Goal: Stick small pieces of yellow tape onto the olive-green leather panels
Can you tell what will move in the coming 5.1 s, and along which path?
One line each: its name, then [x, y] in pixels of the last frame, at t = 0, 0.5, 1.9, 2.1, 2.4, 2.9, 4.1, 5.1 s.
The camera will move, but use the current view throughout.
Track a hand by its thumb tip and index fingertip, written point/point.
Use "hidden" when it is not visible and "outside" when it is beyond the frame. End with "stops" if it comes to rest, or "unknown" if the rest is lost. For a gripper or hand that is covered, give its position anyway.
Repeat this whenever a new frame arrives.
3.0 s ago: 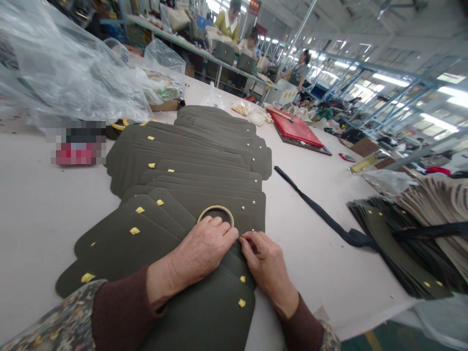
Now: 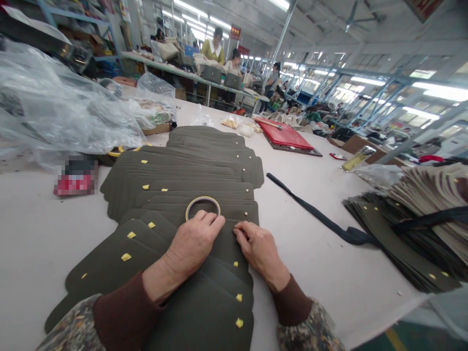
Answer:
roll of yellow tape: [203, 213] [217, 229] hidden [226, 234] [209, 219] [208, 219] [215, 228] [223, 231]
small yellow tape piece: [235, 228] hidden [236, 266] stops
left hand: [215, 227]/[219, 228] [228, 246]/[236, 230] unknown
right hand: [238, 232]/[234, 234] [241, 245]/[232, 241] unknown

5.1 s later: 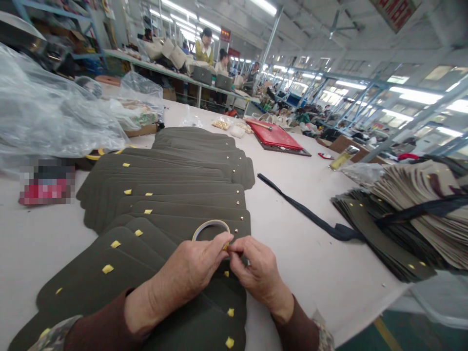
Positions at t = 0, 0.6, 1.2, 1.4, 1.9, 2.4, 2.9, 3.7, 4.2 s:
roll of yellow tape: [211, 235] [206, 228] [204, 232] [204, 232] [204, 233] [206, 230] [215, 239] [205, 222] [204, 228]
small yellow tape piece: hidden [243, 234] [236, 242] [235, 241] [236, 242] hidden hidden [237, 247] hidden
small yellow tape piece: hidden hidden hidden hidden hidden hidden hidden [248, 232] [245, 247]
left hand: [222, 254]/[232, 243] [220, 248]/[221, 253] [216, 254]/[218, 257] [216, 255]/[217, 258] [215, 253]/[217, 256] [218, 247]/[226, 239] [227, 258]/[235, 240] [221, 237]/[222, 241] [220, 245]/[219, 250]
right hand: [237, 251]/[228, 256] [242, 233]/[242, 237] [240, 242]/[236, 246] [239, 242]/[235, 241] [239, 244]/[236, 248] [241, 252]/[235, 252] [239, 254]/[229, 255] [248, 230]/[248, 233] [247, 243]/[247, 248]

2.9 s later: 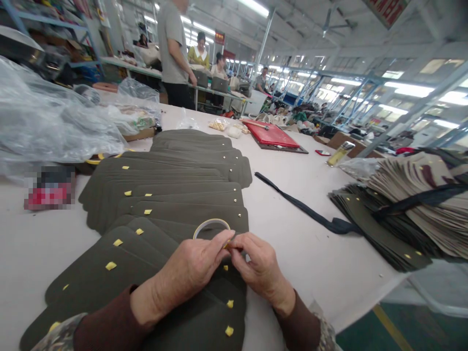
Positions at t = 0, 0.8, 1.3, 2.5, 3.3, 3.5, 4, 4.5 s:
roll of yellow tape: [212, 234] [203, 220] [202, 226] [202, 228] [209, 228] [211, 228] [215, 229] [205, 226]
small yellow tape piece: hidden [245, 228] [243, 242] [237, 240] hidden hidden hidden hidden
left hand: [224, 252]/[231, 235] [219, 233]/[220, 237] [218, 241]/[217, 246] [218, 241]/[218, 246] [223, 243]/[233, 226] [223, 245]/[234, 235] [225, 244]/[226, 253] [214, 246]/[217, 249]
right hand: [235, 248]/[226, 249] [245, 226]/[245, 229] [244, 238]/[244, 243] [240, 239]/[242, 242] [237, 242]/[229, 238] [237, 244]/[229, 248] [237, 234]/[237, 238] [240, 232]/[240, 238]

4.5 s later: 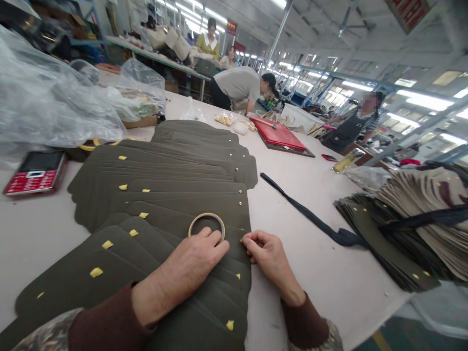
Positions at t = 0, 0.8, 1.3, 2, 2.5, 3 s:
roll of yellow tape: [206, 229] [207, 226] [209, 230] [211, 234] [208, 215] [206, 219]
small yellow tape piece: [242, 240] [240, 237] hidden hidden [239, 251] [239, 251]
left hand: [215, 252]/[218, 256] [216, 251]/[220, 255] [218, 246]/[230, 245] [222, 248]/[227, 251] [223, 236]/[223, 238] [218, 241]/[219, 242]
right hand: [244, 239]/[242, 245] [244, 241]/[239, 244] [242, 248]/[236, 253] [240, 251]/[232, 256] [248, 229]/[247, 233] [244, 235]/[241, 238]

